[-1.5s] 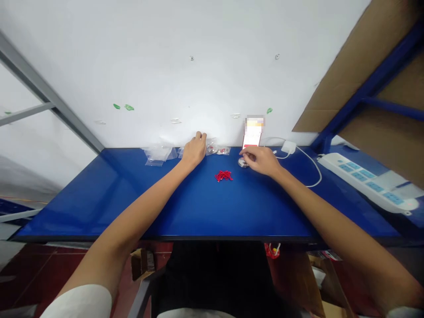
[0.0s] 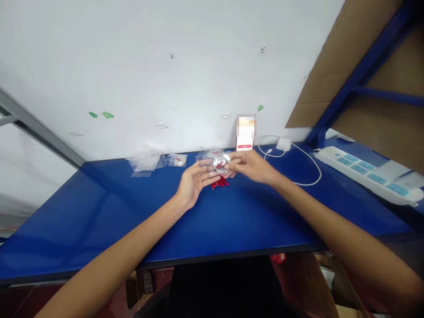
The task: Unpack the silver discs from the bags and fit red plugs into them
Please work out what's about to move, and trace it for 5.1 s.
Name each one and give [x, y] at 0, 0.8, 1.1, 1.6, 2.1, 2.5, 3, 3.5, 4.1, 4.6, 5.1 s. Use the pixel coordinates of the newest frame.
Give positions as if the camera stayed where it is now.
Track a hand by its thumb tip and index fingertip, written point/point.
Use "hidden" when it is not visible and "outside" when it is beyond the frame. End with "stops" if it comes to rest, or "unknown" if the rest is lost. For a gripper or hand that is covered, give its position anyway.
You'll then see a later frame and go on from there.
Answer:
clear plastic bag: [217, 160] [230, 143] [221, 154] [219, 148] [148, 147] [146, 161] stops
silver disc: [221, 163] [202, 167] [184, 155] [194, 161] [190, 162] [194, 163] [205, 162] [214, 161] [222, 151] [215, 161] [212, 166]
silver disc: [221, 164] [202, 169] [183, 157] [194, 163] [190, 164] [193, 165] [203, 162] [198, 162] [198, 172] hidden hidden
small red plug: hidden hidden hidden hidden hidden hidden hidden hidden [225, 152] [217, 162] [215, 167]
left hand: [208, 168]/[212, 161] [202, 162]/[204, 163] [190, 159]/[188, 154] [200, 168]/[198, 161] [196, 167]/[194, 160] [193, 163]/[197, 157] [210, 164]/[210, 159] [207, 161]/[206, 160] [203, 170]/[201, 168] [212, 162]/[211, 160] [214, 170]/[212, 170]
right hand: [222, 169]/[219, 165] [248, 133]/[243, 138] [230, 151]/[231, 152] [231, 148]/[236, 151] [153, 143]/[155, 143] [186, 144]/[182, 143] [211, 172]/[202, 155] [213, 172]/[209, 156] [227, 150]/[221, 152] [214, 173]/[214, 153] [212, 179]/[210, 158]

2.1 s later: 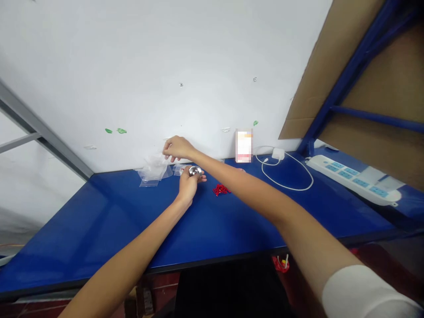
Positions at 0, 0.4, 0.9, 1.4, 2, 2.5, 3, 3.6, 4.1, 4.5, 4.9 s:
clear plastic bag: [159, 159] [157, 172] stops
silver disc: [195, 171] [199, 172] [211, 171] [218, 170] [226, 162] [219, 170] [217, 175] [221, 168] [231, 158] [234, 155] [239, 170]
silver disc: [195, 173] [199, 174] [208, 171] [204, 172] [202, 181] hidden hidden [203, 181] stops
small red plug: hidden hidden hidden hidden [228, 162] [221, 171] [219, 175] [214, 167] hidden hidden hidden
left hand: [202, 176]/[199, 169] [199, 173]/[202, 167] [214, 173]/[214, 168] [212, 170]/[210, 170] [207, 179]/[205, 177] [217, 171]/[216, 169] [219, 178]/[217, 178] [212, 168]/[207, 169] [221, 187]/[223, 185] [207, 176]/[209, 175] [205, 177]/[204, 176]
right hand: [162, 155]/[164, 155] [193, 156]/[190, 155] [215, 180]/[208, 165] [217, 180]/[213, 166] [230, 160]/[224, 162] [219, 181]/[218, 163] [217, 186]/[215, 167] [220, 181]/[220, 162] [227, 165]/[231, 152] [230, 161]/[230, 152] [239, 173]/[240, 168]

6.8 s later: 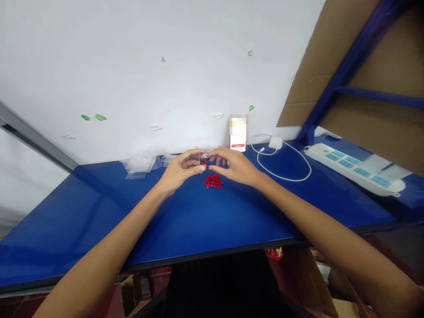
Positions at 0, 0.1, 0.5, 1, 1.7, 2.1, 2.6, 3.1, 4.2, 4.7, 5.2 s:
silver disc: [203, 161] [204, 162] [207, 164] [211, 160] [219, 150] [233, 153] [232, 161] stops
left hand: [206, 169]/[206, 154] [208, 169]/[207, 154] [212, 173]/[205, 158] [209, 167]/[211, 162] [200, 163]/[200, 162] [202, 171]/[211, 169] [192, 167]/[202, 170] [191, 170]/[202, 171] [197, 174]/[204, 164] [179, 162]/[177, 148] [174, 162]/[180, 160]
right hand: [210, 169]/[204, 160] [208, 173]/[203, 162] [208, 166]/[201, 155] [208, 171]/[203, 153] [217, 157]/[213, 143] [229, 161]/[225, 149] [233, 165]/[226, 158] [235, 168]/[227, 160] [235, 169]/[234, 166] [233, 170]/[231, 162] [236, 164]/[231, 155]

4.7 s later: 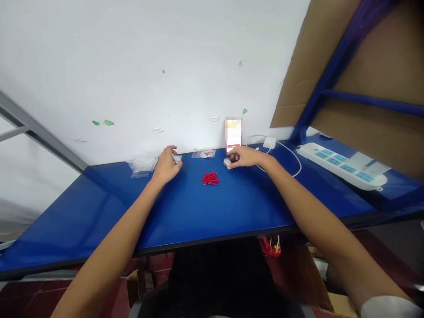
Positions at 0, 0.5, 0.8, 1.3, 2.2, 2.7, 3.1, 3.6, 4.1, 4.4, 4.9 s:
clear plastic bag: [175, 160] [172, 160] [172, 162] [182, 163] [201, 153] [166, 144] [146, 160] stops
silver disc: [176, 161] [176, 159] [179, 161] [184, 165] [193, 167] [185, 168] [179, 170] [183, 159] [189, 158] [191, 162] [202, 156]
silver disc: hidden hidden hidden [186, 167] [196, 169] [189, 170] [183, 171] [186, 161] [192, 160] [192, 165] [190, 164]
left hand: [179, 161]/[178, 149] [175, 162]/[180, 160] [177, 155]/[181, 154] [175, 150]/[179, 153] [195, 158]/[199, 160] [194, 164]/[191, 161] [188, 164]/[185, 163] [189, 159]/[188, 155] [196, 159]/[198, 158] [200, 163]/[201, 163] [194, 164]/[195, 160]
right hand: [229, 169]/[227, 161] [231, 163]/[228, 155] [231, 159]/[228, 152] [202, 168]/[199, 158] [212, 145]/[216, 152] [175, 138]/[178, 143] [149, 141]/[157, 142] [208, 159]/[206, 160] [198, 164]/[197, 153] [200, 170]/[193, 157] [206, 165]/[201, 154]

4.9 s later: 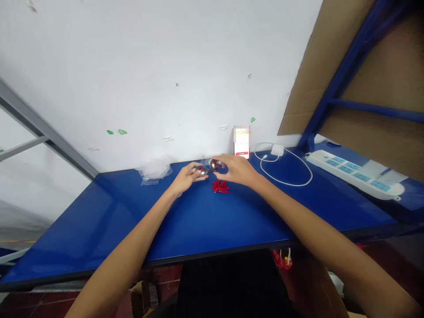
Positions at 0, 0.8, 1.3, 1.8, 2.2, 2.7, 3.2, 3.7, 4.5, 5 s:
silver disc: [215, 164] [211, 168] [211, 171] [208, 173] [211, 167] [215, 162] [213, 166] [211, 167] [210, 166] [214, 161]
small red plug: [217, 165] [215, 167] [213, 170] [212, 170] [198, 166] [208, 163] [210, 168] hidden hidden [211, 164]
left hand: [205, 171]/[205, 168] [213, 169]/[213, 167] [210, 171]/[210, 171] [207, 176]/[207, 175] [201, 166]/[197, 175] [207, 163]/[208, 161] [210, 167]/[210, 166] [210, 168]/[210, 167] [212, 167]/[210, 165] [211, 166]/[210, 161]
right hand: [217, 173]/[211, 162] [214, 176]/[208, 162] [214, 179]/[206, 165] [211, 180]/[202, 166] [212, 177]/[205, 159] [215, 171]/[208, 154] [214, 177]/[207, 158] [213, 178]/[205, 159] [211, 177]/[205, 157] [215, 173]/[208, 154]

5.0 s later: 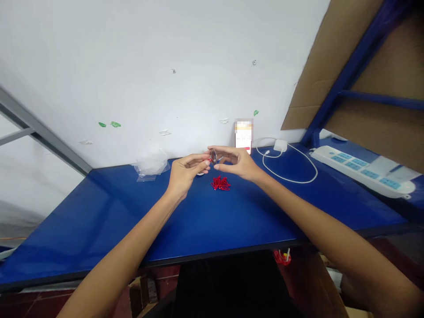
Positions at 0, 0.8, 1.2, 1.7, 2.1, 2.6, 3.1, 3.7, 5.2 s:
silver disc: [214, 156] [214, 159] [213, 159] [211, 163] [210, 164] [240, 154] [239, 163] [238, 165] hidden
silver disc: [201, 172] [201, 172] [201, 172] [201, 172] [201, 172] [201, 172] [201, 172] [201, 172] [210, 164]
left hand: [211, 161]/[209, 156] [213, 163]/[212, 161] [211, 163]/[213, 162] [209, 164]/[211, 165] [212, 164]/[211, 165] [208, 167]/[207, 168] [199, 167]/[204, 165] [202, 163]/[205, 164] [208, 167]/[205, 168]
right hand: [216, 169]/[208, 148] [216, 172]/[208, 149] [216, 172]/[208, 150] [214, 175]/[205, 153] [213, 176]/[203, 157] [238, 161]/[233, 154] [240, 171]/[234, 164] [236, 162]/[234, 157] [213, 169]/[207, 166]

